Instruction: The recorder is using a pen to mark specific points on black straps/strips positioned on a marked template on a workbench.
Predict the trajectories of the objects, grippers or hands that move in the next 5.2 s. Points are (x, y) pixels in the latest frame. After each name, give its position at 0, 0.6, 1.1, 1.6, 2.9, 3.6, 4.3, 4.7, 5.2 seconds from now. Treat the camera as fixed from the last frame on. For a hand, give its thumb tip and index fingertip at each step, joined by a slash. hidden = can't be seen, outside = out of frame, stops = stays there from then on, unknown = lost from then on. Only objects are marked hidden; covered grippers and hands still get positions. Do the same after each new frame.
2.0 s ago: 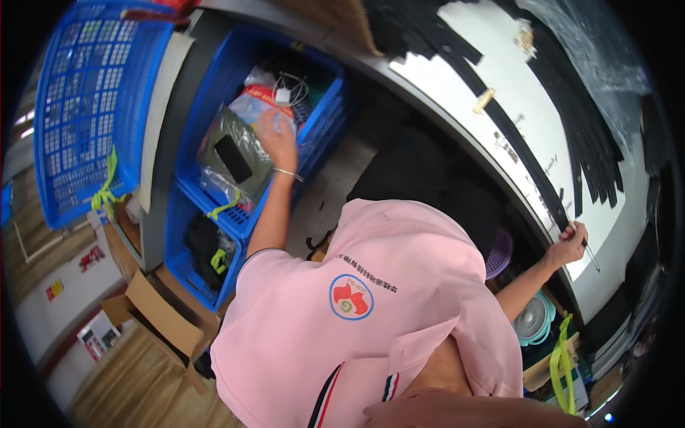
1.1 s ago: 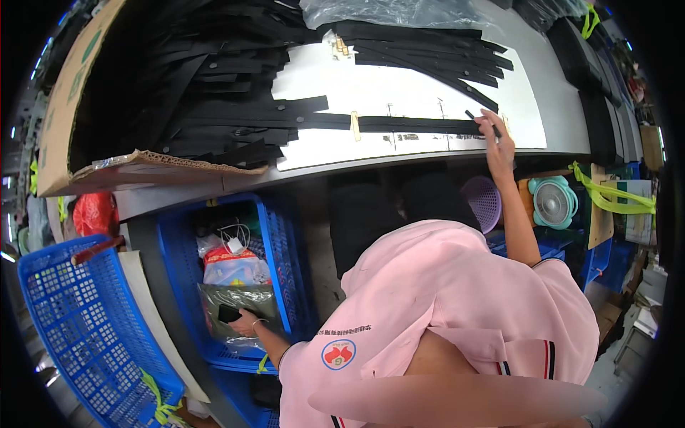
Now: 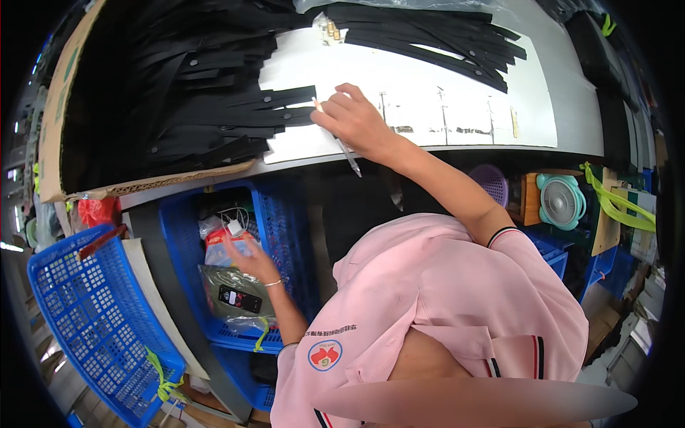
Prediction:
marking pen with black grip: (342, 147) (493, 150) (512, 152) (514, 157) (421, 103) (470, 107) (470, 106) (469, 110) (519, 113)
black zipper strip: (268, 118) (396, 99) (423, 109) (430, 115) hidden (427, 114) (437, 114) stops
left hand: (246, 238)/(228, 234) (425, 133)/(409, 100) (415, 138)/(392, 105) (399, 145)/(370, 111) unknown
right hand: (332, 119)/(323, 116) (486, 125)/(481, 115) (504, 128)/(506, 117) (510, 130)/(510, 118) (389, 106)/(390, 108) (441, 101)/(436, 107) (444, 103)/(444, 107) (444, 108)/(443, 115) (492, 104)/(485, 110)

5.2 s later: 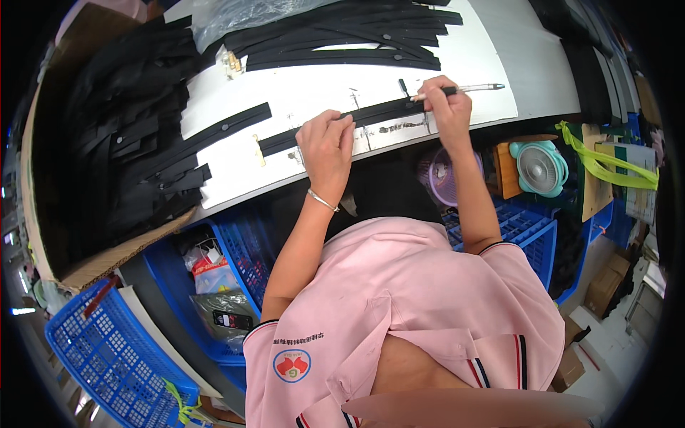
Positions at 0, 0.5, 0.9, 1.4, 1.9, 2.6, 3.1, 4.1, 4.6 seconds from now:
marking pen with black grip: (458, 90) (458, 93) (450, 95) (450, 96) (460, 103) (430, 79) (442, 129) (458, 134) (348, 106)
black zipper strip: (359, 118) (362, 122) (358, 116) (358, 119) (355, 114) (329, 52) (339, 60) stops
black zipper strip: (205, 136) (205, 136) (205, 136) (205, 136) (199, 138) (266, 133) (336, 116) (345, 122) (349, 121)
left hand: (351, 127)/(348, 122) (381, 122)/(382, 114) (411, 112)/(413, 105) (410, 113)/(412, 106) (279, 122)/(279, 98) (345, 120)/(334, 103) (386, 133)/(364, 101) (320, 159)/(288, 133) (321, 157)/(289, 132)
right hand: (424, 88)/(418, 96) (430, 88)/(427, 95) (424, 91)/(425, 96) (424, 99)/(424, 104) (428, 89)/(425, 85) (410, 61)/(415, 55) (429, 113)/(429, 97) (444, 120)/(444, 104) (316, 115)/(312, 113)

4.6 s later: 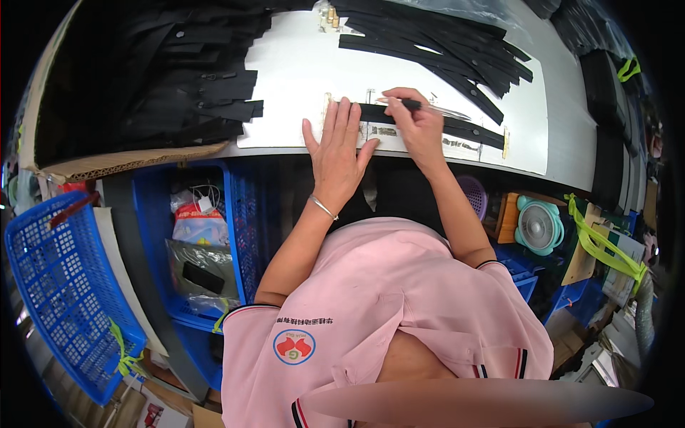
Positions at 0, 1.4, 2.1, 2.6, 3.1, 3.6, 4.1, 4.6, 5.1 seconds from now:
marking pen with black grip: (424, 107) (415, 127) (463, 133) (460, 143) (466, 119) (462, 122) (452, 119) (511, 133) (503, 131)
black zipper strip: (423, 121) (425, 129) (405, 127) (418, 120) (431, 121) (430, 121) (431, 121) (437, 122) (439, 122)
left hand: (373, 142)/(355, 107) (381, 144)/(363, 109) (383, 134)/(359, 100) (421, 128)/(422, 128) (418, 126)/(421, 121) (416, 126)/(419, 121) (417, 126)/(418, 121) (414, 124)/(416, 119) (468, 135)/(471, 129)
right hand: (392, 102)/(387, 98) (391, 111)/(389, 100) (450, 117)/(452, 105) (446, 123)/(447, 112) (439, 112)/(439, 113) (435, 115)/(436, 116) (431, 121)/(432, 124) (491, 123)/(486, 125) (483, 122)/(481, 125)

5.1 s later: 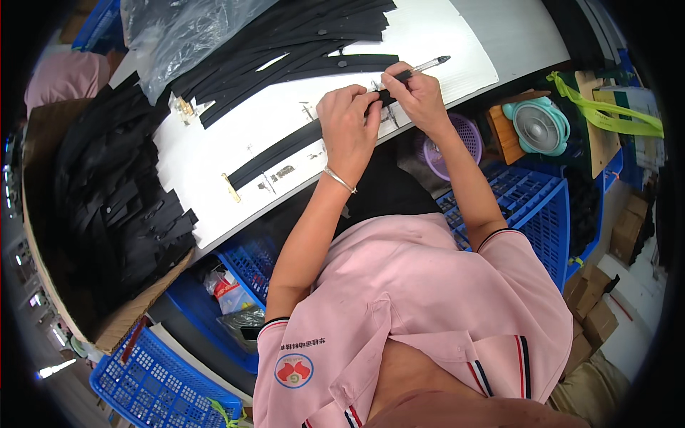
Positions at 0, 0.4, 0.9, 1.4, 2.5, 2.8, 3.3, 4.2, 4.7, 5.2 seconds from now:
marking pen with black grip: (414, 71) (414, 74) (425, 77) (435, 83) (430, 66) (437, 71) (431, 75) (197, 203) hidden hidden
bunch of black zipper strips: (289, 46) (289, 46) (289, 46) (269, 31) (260, 43) stops
left hand: (377, 105)/(375, 97) (376, 107)/(373, 100) (373, 103)/(366, 80) (316, 11)/outside (162, 184)/(142, 209) (156, 215)/(134, 232) (148, 234)/(150, 269) (209, 217)/(179, 243) (220, 208)/(188, 228) (221, 206)/(194, 215)
right hand: (384, 79)/(387, 82) (386, 84)/(388, 87) (393, 87)/(394, 91) (402, 87)/(403, 91) (402, 71)/(401, 76) (402, 67)/(396, 63) (398, 68)/(391, 63) (191, 216)/(165, 210) (162, 235)/(145, 234) (158, 231)/(149, 225)

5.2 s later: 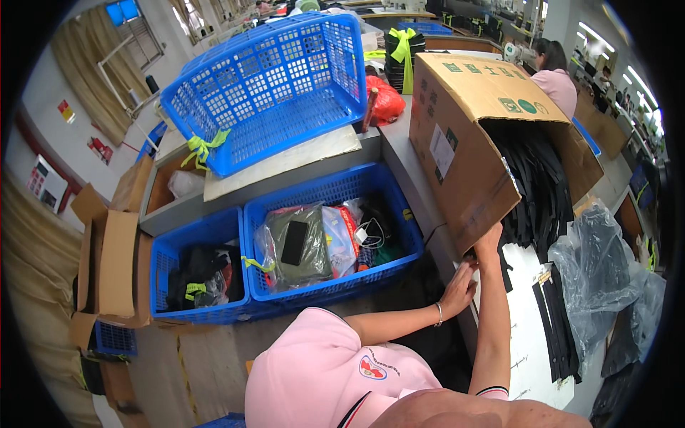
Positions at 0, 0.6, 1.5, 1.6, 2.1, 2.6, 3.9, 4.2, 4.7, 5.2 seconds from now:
marking pen with black grip: hidden (487, 237) (502, 331) (506, 349) (511, 408) (492, 421) (512, 349) (510, 349) (508, 349) (513, 360)
black zipper strip: hidden (466, 243) (483, 275) (493, 297) (503, 352) (502, 358) stops
left hand: (473, 283)/(477, 262) (464, 281)/(468, 274) (489, 303)/(500, 299) (490, 301)/(499, 299) (496, 319)/(501, 317) (483, 339)/(501, 327) (480, 344)/(497, 326) stops
right hand: (468, 216)/(475, 209) (476, 247)/(482, 233) (503, 318)/(507, 317) (507, 333)/(509, 333) (517, 400)/(525, 401) (504, 413)/(511, 412) (506, 333)/(506, 333) (505, 333)/(506, 333) (501, 335)/(501, 335) (509, 344)/(509, 341)

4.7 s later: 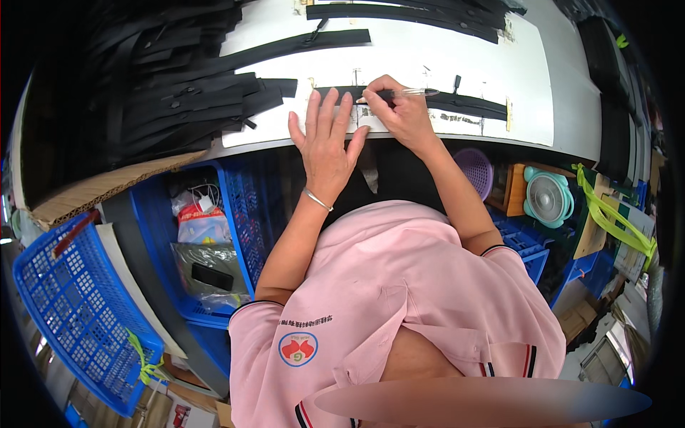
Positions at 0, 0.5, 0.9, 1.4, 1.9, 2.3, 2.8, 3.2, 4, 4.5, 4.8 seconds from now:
marking pen with black grip: (396, 94) (421, 96) (465, 93) (458, 92) (456, 94) (446, 88) (512, 99) (502, 98) (500, 95) (485, 118) (482, 93)
black zipper strip: (412, 98) (413, 100) (413, 99) (414, 98) (417, 98) (418, 96) (427, 96) (421, 101) (414, 96) (410, 94) (422, 16)
black zipper strip: (284, 47) (284, 47) (284, 47) (284, 47) (284, 47) (284, 47) (284, 47) (284, 47) (284, 47) (269, 51) (355, 72)
right hand: (367, 97)/(368, 95) (389, 92)/(383, 89) (436, 84)/(435, 88) (430, 85)/(431, 88) (430, 92)/(432, 97) (428, 95)/(430, 96) (489, 91)/(485, 94) (483, 91)/(479, 95) (480, 97)/(476, 100) (463, 94)/(475, 91) (475, 65)/(483, 63)

